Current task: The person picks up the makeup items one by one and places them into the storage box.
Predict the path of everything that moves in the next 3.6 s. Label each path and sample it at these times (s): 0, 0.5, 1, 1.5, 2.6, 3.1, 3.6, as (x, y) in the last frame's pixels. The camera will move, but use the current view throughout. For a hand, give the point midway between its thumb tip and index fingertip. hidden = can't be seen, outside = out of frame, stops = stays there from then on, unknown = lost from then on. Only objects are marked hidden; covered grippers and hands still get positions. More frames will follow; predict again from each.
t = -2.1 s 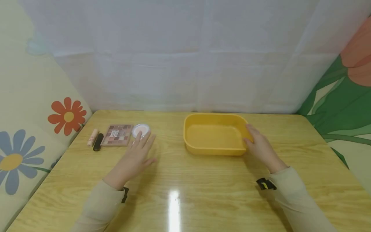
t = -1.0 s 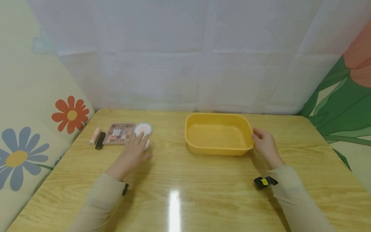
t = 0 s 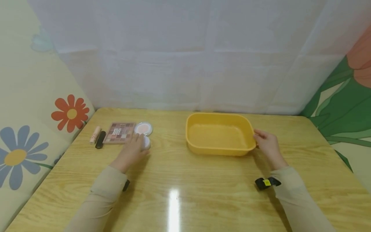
white round powder puff: (145, 142) (145, 142) (145, 142) (146, 141) (150, 140) (155, 138) (159, 137)
left hand: (146, 143) (146, 147) (146, 147) (147, 146) (151, 146) (155, 145) (160, 143)

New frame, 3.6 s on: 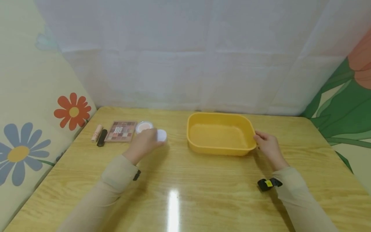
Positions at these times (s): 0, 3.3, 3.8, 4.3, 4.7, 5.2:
white round powder puff: (161, 135) (199, 130) (209, 131) (214, 130) (217, 131) (226, 131)
left hand: (161, 142) (202, 136) (211, 136) (216, 134) (220, 135) (228, 134)

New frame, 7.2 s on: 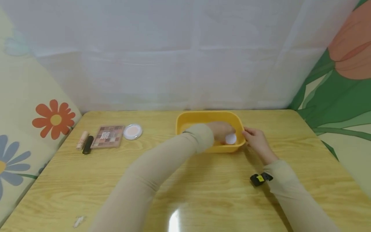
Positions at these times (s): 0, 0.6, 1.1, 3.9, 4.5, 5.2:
left hand: (232, 140) (236, 142) (233, 136) (186, 134) (178, 135) (165, 133)

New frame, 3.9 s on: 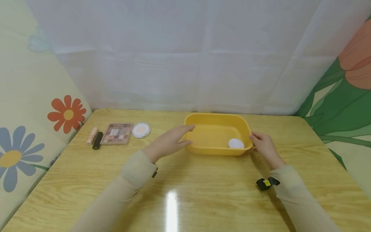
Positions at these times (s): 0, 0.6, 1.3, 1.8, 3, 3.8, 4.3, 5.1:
left hand: (194, 135) (187, 135) (173, 133) (165, 134) (151, 132) (147, 131) stops

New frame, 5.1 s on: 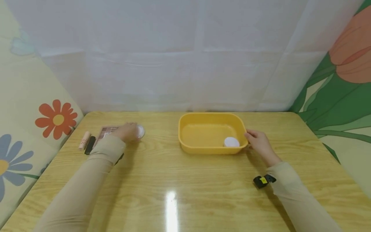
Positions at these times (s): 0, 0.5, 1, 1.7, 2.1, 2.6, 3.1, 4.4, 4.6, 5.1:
round pink blush compact: (136, 131) (136, 132) (137, 132) (138, 133) (140, 133) (145, 132) (149, 131) (162, 131) (163, 130) (166, 129)
left hand: (139, 133) (139, 132) (141, 133) (142, 135) (145, 135) (148, 132) (153, 130) (165, 130) (167, 129) (170, 128)

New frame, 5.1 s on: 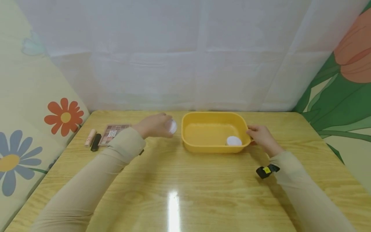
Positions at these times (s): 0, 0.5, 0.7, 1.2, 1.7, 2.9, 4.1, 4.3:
round pink blush compact: (170, 127) (175, 126) (178, 126) (187, 125) (194, 127) (210, 127) (220, 131) hidden
left hand: (173, 127) (179, 127) (182, 127) (191, 127) (199, 130) (214, 129) (223, 132) unknown

